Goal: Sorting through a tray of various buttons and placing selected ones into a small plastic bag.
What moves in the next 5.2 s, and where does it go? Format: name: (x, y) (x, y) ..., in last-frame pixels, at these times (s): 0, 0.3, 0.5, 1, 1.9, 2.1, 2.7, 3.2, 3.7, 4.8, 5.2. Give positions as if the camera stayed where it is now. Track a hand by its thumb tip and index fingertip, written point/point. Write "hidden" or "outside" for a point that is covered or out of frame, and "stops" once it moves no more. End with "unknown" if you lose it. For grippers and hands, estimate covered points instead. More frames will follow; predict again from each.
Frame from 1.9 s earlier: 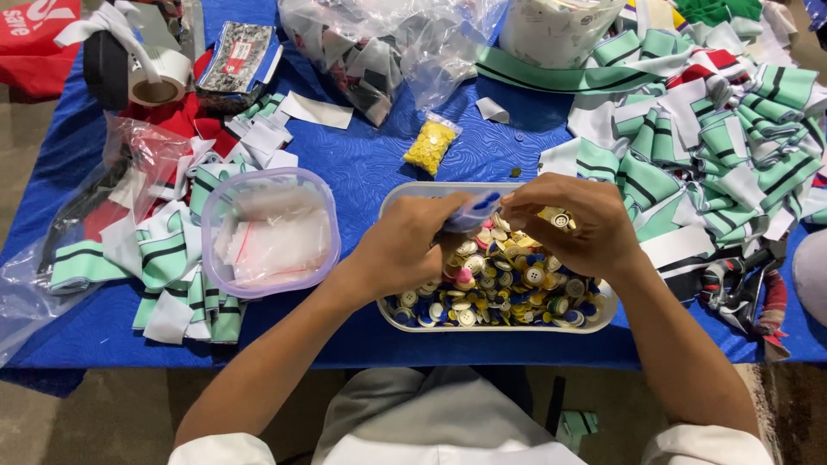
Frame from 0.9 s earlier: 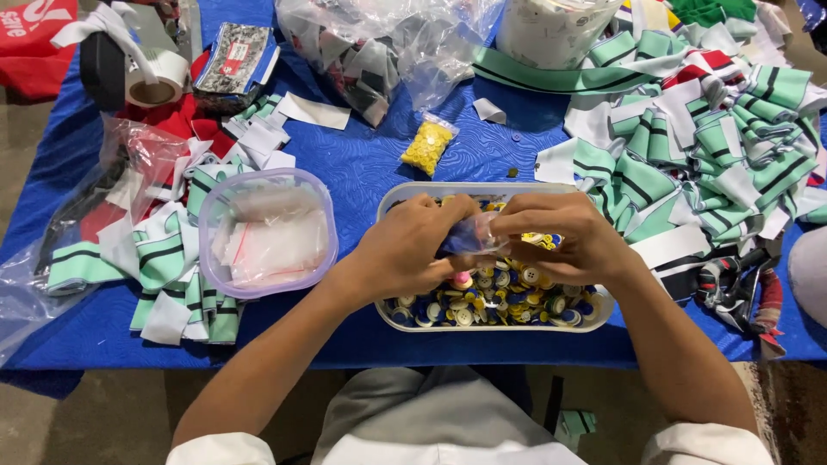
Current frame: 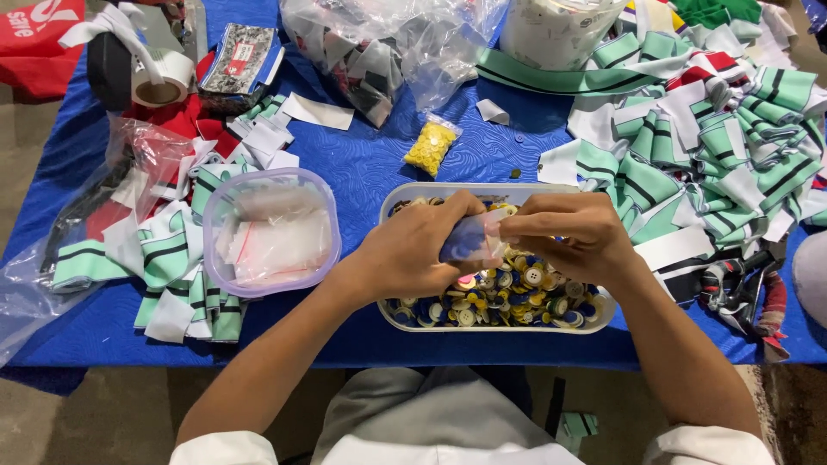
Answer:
small clear plastic bag of blue buttons: (472, 240) (468, 239) (475, 232) (471, 211) (470, 209) (468, 216) (469, 210) (465, 208) (463, 207) (470, 226) (472, 231)
left hand: (487, 267)/(486, 223) (490, 266)/(480, 223) (496, 267)/(490, 217) (485, 238)/(481, 199) (480, 233)/(486, 183) (484, 237)/(485, 188) (481, 227)/(487, 188) (478, 224)/(477, 196) (479, 220)/(480, 185) (486, 248)/(483, 216) (485, 253)/(489, 217)
right hand: (510, 233)/(492, 230) (502, 232)/(486, 229) (515, 221)/(496, 215) (522, 207)/(516, 190) (489, 240)/(482, 230) (492, 234)/(483, 229) (497, 219)/(503, 235) (500, 198)/(504, 231) (507, 219)/(491, 206) (507, 223)/(498, 216) (508, 224)/(498, 220)

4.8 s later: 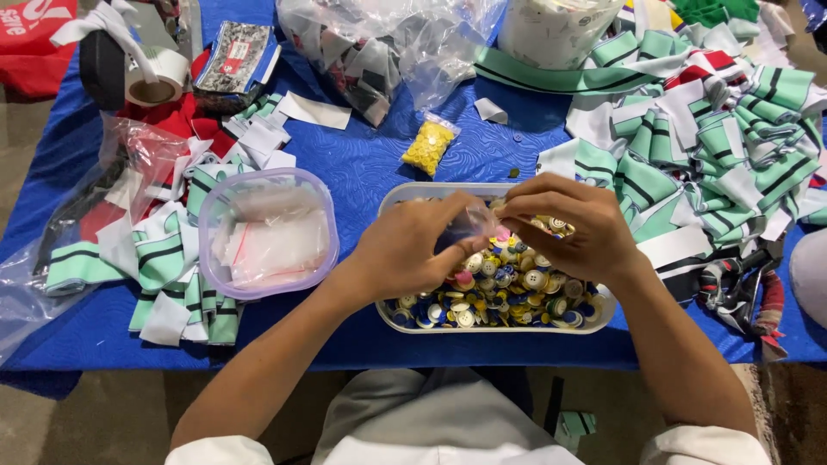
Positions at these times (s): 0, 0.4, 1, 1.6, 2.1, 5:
small clear plastic bag of blue buttons: (468, 225) (470, 229) (465, 208) (459, 207) (458, 203) (460, 189)
left hand: (484, 247)/(481, 215) (483, 252)/(487, 215) (480, 232)/(486, 172) (480, 232)/(483, 175) (471, 219)/(475, 182) (467, 215)/(474, 168)
right hand: (505, 221)/(496, 214) (506, 222)/(497, 219) (485, 287)/(474, 251) (502, 229)/(478, 213) (492, 249)/(477, 239) (719, 369)/(702, 365)

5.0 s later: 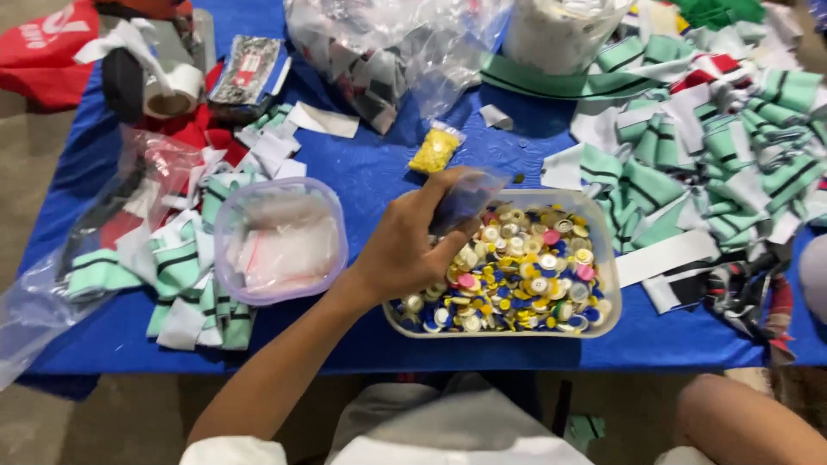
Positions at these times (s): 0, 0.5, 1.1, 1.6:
small clear plastic bag of blue buttons: (465, 200) (463, 194) (464, 222) (465, 215)
left hand: (473, 226)/(478, 180) (464, 212)/(470, 184) (481, 240)/(476, 208) (480, 235)/(465, 215)
right hand: (723, 375)/(706, 371) (485, 288)/(466, 271) (487, 262)/(473, 261) (497, 232)/(490, 231)

